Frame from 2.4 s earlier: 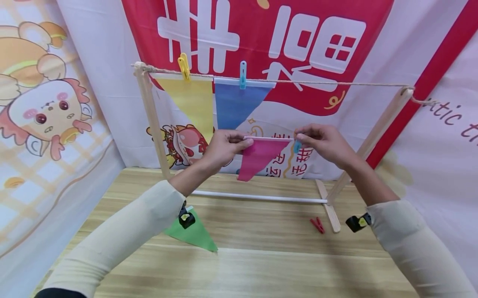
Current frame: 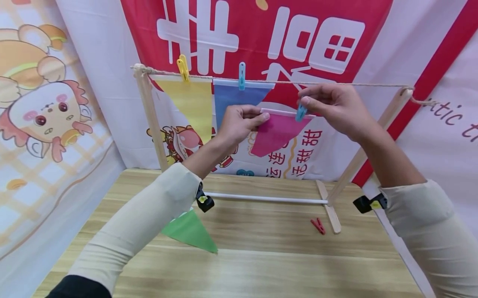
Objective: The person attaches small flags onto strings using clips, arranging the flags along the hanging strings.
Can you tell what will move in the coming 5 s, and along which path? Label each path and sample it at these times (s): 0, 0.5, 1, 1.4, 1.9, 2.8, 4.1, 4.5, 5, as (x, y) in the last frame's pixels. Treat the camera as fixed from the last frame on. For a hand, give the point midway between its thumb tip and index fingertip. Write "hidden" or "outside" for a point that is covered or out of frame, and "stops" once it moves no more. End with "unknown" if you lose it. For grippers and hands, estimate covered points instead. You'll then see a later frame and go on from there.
pink triangular flag: (277, 129) (282, 126) (291, 115) (294, 111) (294, 107) (297, 106) stops
light blue clothespin: (301, 113) (304, 107) (305, 93) (307, 80) (307, 71) (307, 75) (307, 80) stops
left hand: (264, 113) (267, 110) (276, 100) (276, 95) (276, 91) (278, 88) (279, 90) (276, 92) (271, 96)
right hand: (296, 99) (299, 93) (302, 78) (302, 65) (303, 52) (299, 60) (299, 64) (298, 64) (304, 61)

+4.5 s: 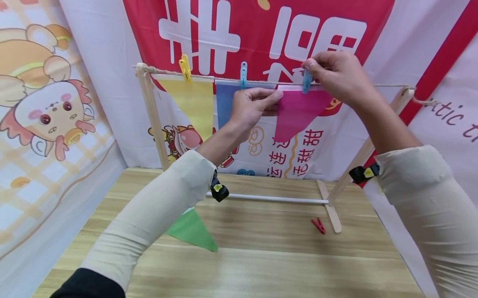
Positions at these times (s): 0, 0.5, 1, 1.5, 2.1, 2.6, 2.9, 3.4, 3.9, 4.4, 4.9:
left hand: (277, 92) (272, 96) (266, 102) (262, 110) (256, 118) (253, 127) (252, 132) (246, 145) (239, 154) (230, 159) (224, 166)
right hand: (299, 64) (304, 62) (311, 62) (320, 63) (315, 73) (308, 90) (304, 102) (303, 120) (300, 135) (299, 147) (298, 158)

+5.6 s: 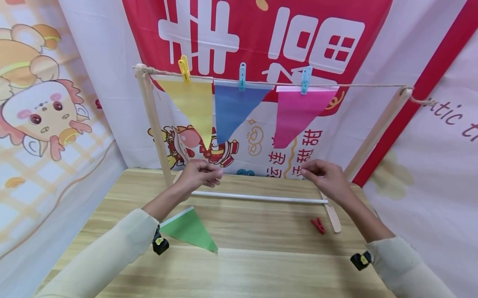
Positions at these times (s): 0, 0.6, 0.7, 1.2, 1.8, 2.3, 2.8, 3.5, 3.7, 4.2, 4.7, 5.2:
left hand: (218, 172) (212, 178) (209, 179) (202, 182) (197, 186) (196, 193) (194, 197) (190, 205) (188, 205) (183, 208) (176, 211) (179, 213)
right hand: (296, 171) (298, 178) (298, 180) (299, 183) (298, 185) (300, 189) (302, 195) (309, 213) (309, 215) (308, 218) stops

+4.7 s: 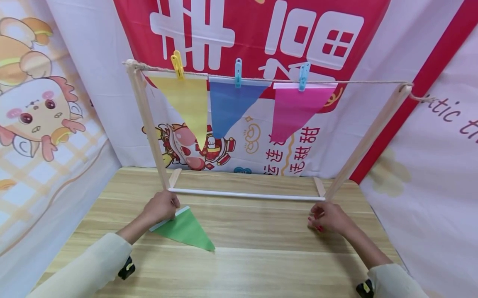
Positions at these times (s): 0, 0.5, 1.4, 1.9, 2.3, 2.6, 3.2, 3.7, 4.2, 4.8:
green triangular flag: (186, 229) (189, 229) (199, 217) (199, 220) (203, 216) (206, 212) (216, 202) (226, 190) (236, 189) (243, 183)
red clothespin: (319, 227) (319, 227) (316, 225) (317, 225) (317, 223) (316, 219) (310, 207) (310, 196) (312, 184) (311, 175)
left hand: (172, 210) (175, 212) (185, 203) (189, 201) (193, 198) (199, 192) (208, 182) (216, 173) (226, 169) (232, 165)
right hand: (306, 218) (306, 219) (303, 218) (303, 217) (303, 212) (306, 208) (302, 200) (302, 188) (304, 175) (304, 166)

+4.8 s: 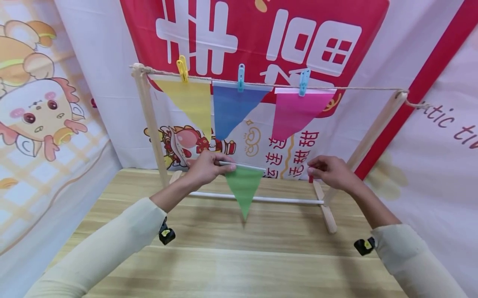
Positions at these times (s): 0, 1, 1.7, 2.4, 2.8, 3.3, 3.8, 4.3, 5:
green triangular flag: (244, 185) (264, 175) (272, 168) (287, 163) (293, 162) (303, 156) (310, 152) (323, 141) (343, 142)
red clothespin: (311, 177) (313, 162) (319, 148) (323, 131) (325, 127) (330, 118) (340, 110) (343, 102) (351, 95)
left hand: (233, 166) (252, 156) (259, 150) (275, 142) (281, 142) (289, 134) (298, 127) (306, 120) (323, 116)
right hand: (303, 169) (305, 154) (312, 138) (320, 119) (321, 114) (330, 105) (340, 95) (343, 86) (351, 79)

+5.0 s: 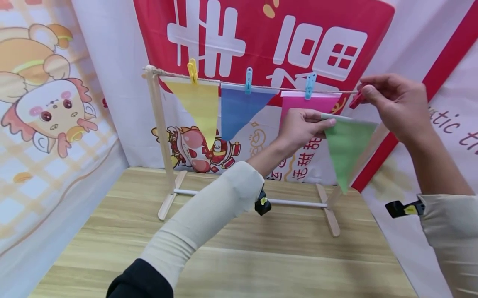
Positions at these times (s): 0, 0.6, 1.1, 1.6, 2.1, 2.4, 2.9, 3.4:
green triangular flag: (348, 145) (357, 133) (364, 128) (371, 124) stops
red clothespin: (357, 99) (368, 89) (375, 82) (378, 82) (376, 83) (377, 82) (376, 89) (373, 89)
left hand: (329, 119) (337, 109) (340, 104) (343, 101) (343, 100) stops
right hand: (357, 83) (370, 72) (377, 65) (380, 64) (378, 64) (378, 64) (374, 71) (371, 75)

